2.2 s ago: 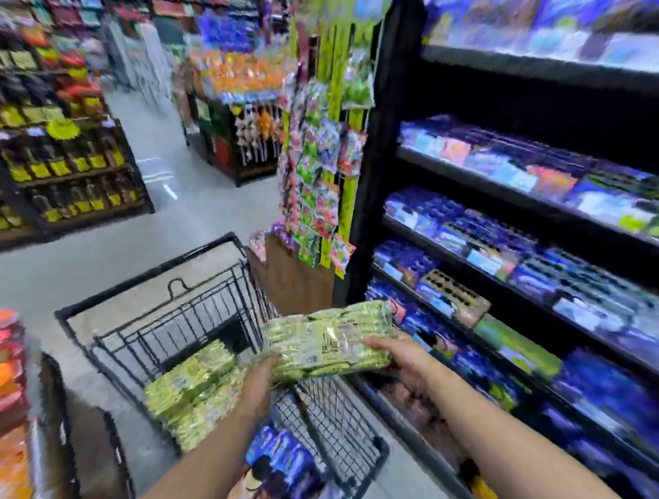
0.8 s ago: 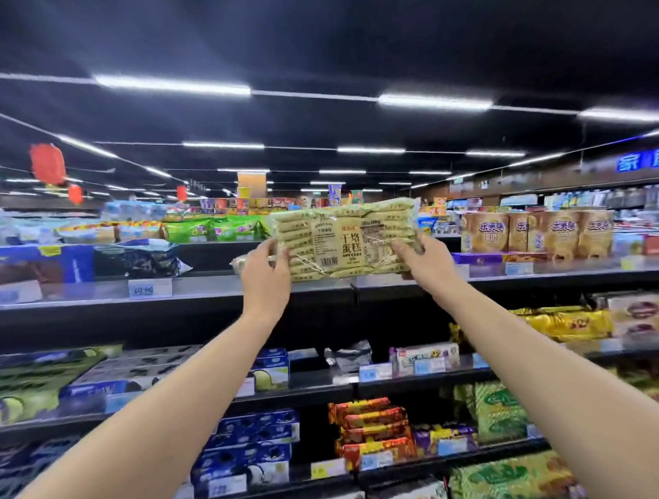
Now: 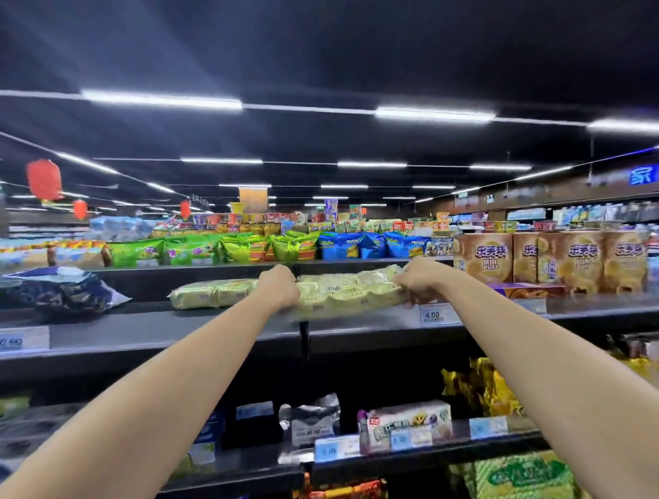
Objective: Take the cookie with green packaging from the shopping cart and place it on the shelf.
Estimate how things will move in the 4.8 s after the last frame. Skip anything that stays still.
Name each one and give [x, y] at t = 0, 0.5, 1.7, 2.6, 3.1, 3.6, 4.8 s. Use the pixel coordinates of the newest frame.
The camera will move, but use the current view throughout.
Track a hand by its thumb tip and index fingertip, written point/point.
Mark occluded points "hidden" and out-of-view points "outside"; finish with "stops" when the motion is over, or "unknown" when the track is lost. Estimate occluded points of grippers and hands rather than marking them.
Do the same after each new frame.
left hand: [289, 291]/[292, 294] [306, 298]/[312, 292] unknown
right hand: [395, 280]/[405, 292] [401, 298]/[413, 294] outside unknown

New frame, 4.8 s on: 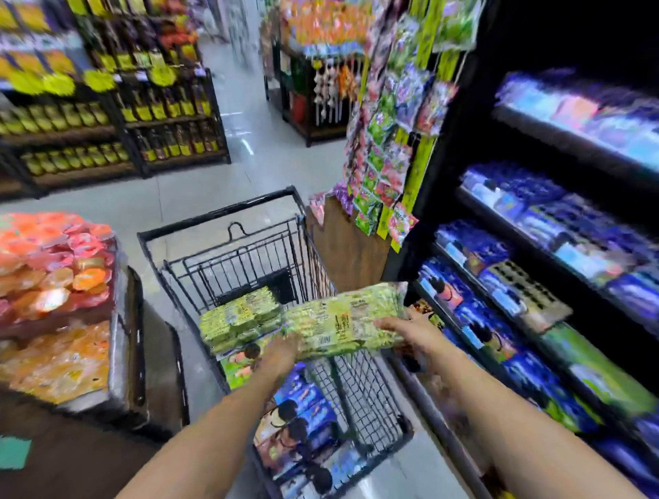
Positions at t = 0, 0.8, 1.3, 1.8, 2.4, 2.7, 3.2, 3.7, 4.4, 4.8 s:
green cookie pack: [343, 322] outside hidden hidden hidden hidden hidden hidden hidden hidden
left hand: [296, 338]/[293, 340] outside unknown
right hand: [372, 328]/[382, 325] outside unknown

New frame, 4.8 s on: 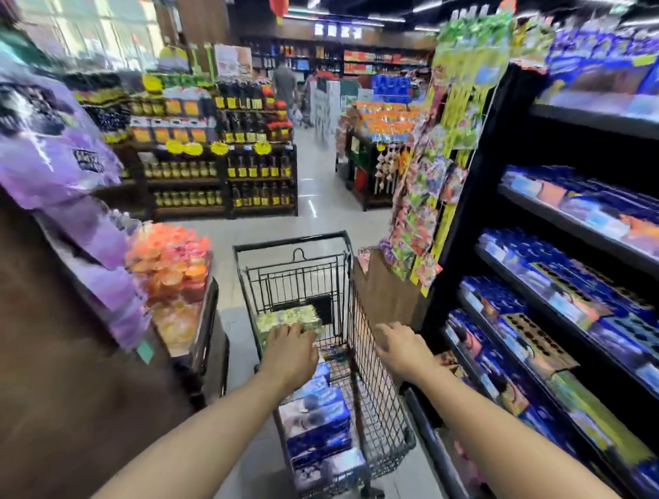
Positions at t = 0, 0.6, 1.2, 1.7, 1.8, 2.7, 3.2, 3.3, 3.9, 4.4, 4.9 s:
green cookie pack: [288, 319] [288, 319] [288, 319] [288, 319] [289, 319] [302, 313] [391, 306] [418, 307] outside hidden hidden
left hand: [314, 349]/[311, 335] [290, 308]/[283, 305] [273, 311]/[270, 306] [270, 322]/[270, 321] [269, 326]/[270, 321] [282, 318]/[278, 314] [354, 303]/[350, 307] [375, 298]/[372, 299] outside/[652, 239] unknown
right hand: [377, 346]/[375, 327] [336, 298]/[333, 290] [313, 306]/[316, 301] [303, 311]/[318, 313] [301, 309]/[320, 313] [320, 296]/[335, 295] [423, 300]/[423, 302] [454, 304]/[450, 308] outside unknown

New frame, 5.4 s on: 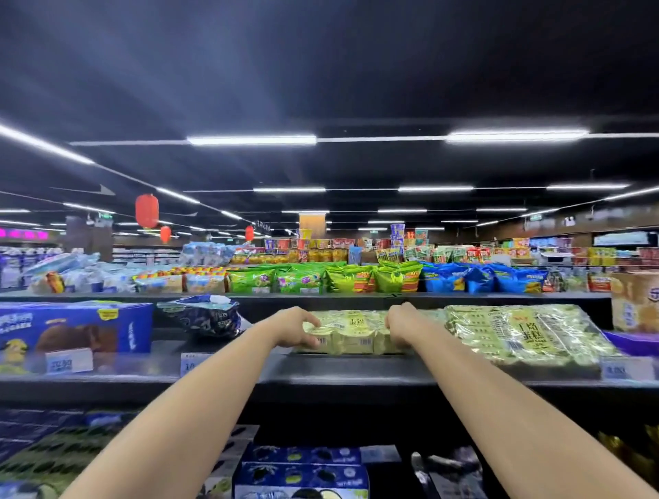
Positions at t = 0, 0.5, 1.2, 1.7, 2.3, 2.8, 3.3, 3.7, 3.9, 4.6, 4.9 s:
green cookie pack: [352, 331] [312, 347] stops
left hand: [319, 345]/[318, 324] [276, 334]/[268, 328] outside unknown
right hand: [405, 336]/[398, 336] [322, 323]/[318, 310] outside unknown

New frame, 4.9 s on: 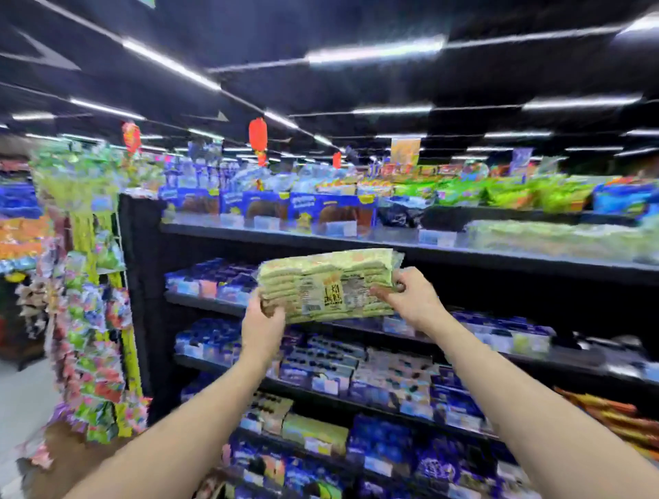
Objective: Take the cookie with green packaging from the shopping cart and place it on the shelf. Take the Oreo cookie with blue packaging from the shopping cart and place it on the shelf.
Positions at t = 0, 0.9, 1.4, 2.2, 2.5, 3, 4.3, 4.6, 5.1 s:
green cookie pack: [328, 285] [541, 209] [550, 231] [548, 231] [548, 231] hidden hidden hidden hidden
left hand: [286, 303]/[277, 292] [492, 206]/[483, 189] [513, 224]/[499, 233] [469, 267]/[457, 254] [318, 362]/[312, 353] outside outside outside outside
right hand: [369, 288]/[386, 293] [607, 215]/[607, 208] [608, 225]/[625, 219] [496, 255]/[497, 245] [341, 342]/[345, 338] outside outside outside outside

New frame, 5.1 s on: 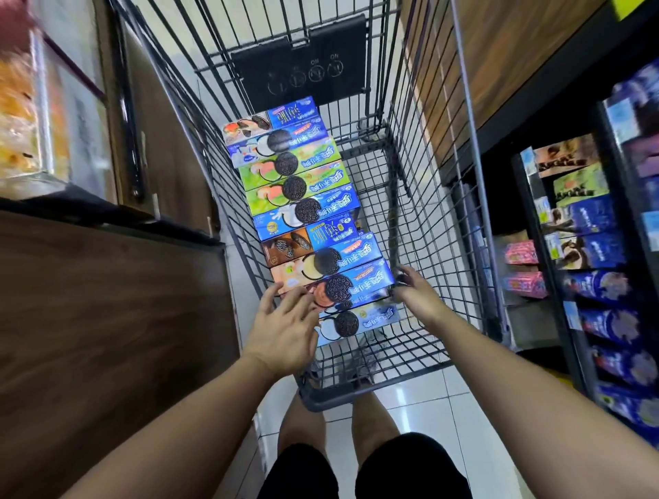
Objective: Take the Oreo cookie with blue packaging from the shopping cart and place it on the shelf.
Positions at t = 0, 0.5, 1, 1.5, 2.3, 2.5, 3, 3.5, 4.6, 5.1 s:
blue and brown Oreo boxes: [339, 289] [338, 290] [348, 304] [556, 433] outside outside outside outside outside outside
left hand: [310, 329]/[304, 316] [311, 328]/[306, 317] [316, 318]/[313, 307] [657, 444]/[657, 329] outside outside outside outside outside outside
right hand: [387, 295]/[392, 271] [358, 276]/[371, 272] [373, 301]/[398, 271] outside outside outside outside outside outside outside

